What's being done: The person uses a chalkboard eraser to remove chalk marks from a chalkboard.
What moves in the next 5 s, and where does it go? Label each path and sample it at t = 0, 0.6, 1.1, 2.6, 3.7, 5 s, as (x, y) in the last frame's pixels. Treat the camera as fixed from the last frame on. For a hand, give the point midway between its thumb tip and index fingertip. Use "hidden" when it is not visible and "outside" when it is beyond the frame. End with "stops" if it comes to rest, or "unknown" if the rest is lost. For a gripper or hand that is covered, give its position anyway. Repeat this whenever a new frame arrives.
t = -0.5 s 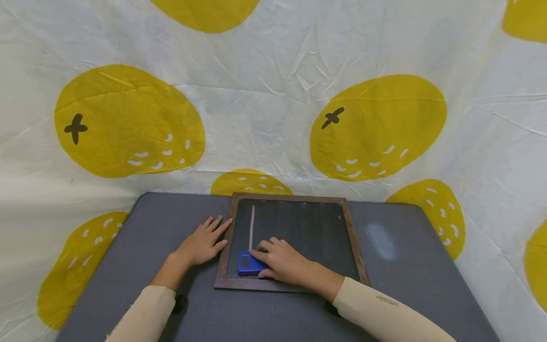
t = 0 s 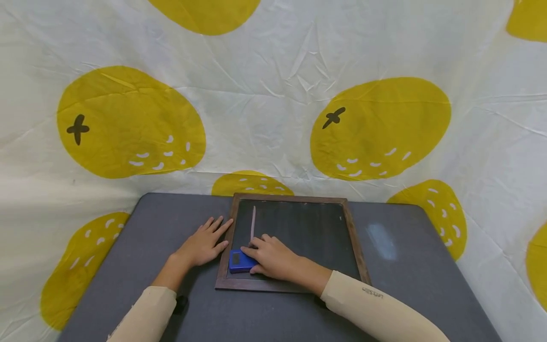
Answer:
blue chalkboard eraser: (244, 260) (246, 235) (251, 211) (253, 226) (248, 267) (253, 212)
right hand: (249, 261) (252, 236) (258, 213) (259, 229) (254, 269) (259, 214)

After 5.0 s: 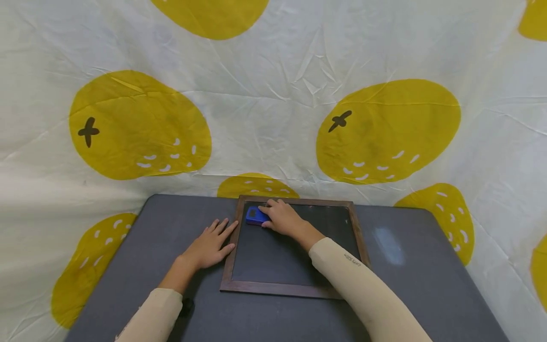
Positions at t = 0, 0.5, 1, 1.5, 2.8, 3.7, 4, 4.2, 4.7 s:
blue chalkboard eraser: (258, 215) (260, 206) (260, 206) (260, 207) (255, 250) (280, 257) (303, 261) (321, 261) (341, 262)
right hand: (264, 217) (266, 207) (266, 207) (266, 207) (261, 253) (286, 260) (310, 263) (327, 263) (347, 265)

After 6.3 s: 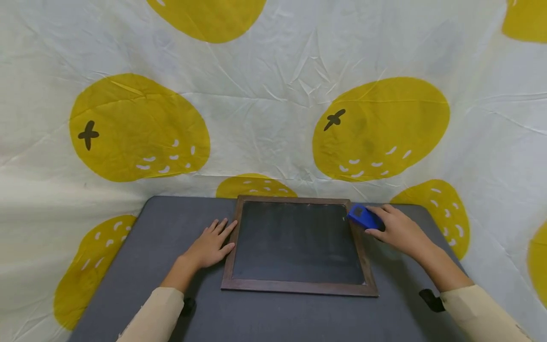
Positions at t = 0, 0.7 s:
blue chalkboard eraser: (364, 218) (388, 223)
right hand: (373, 222) (399, 226)

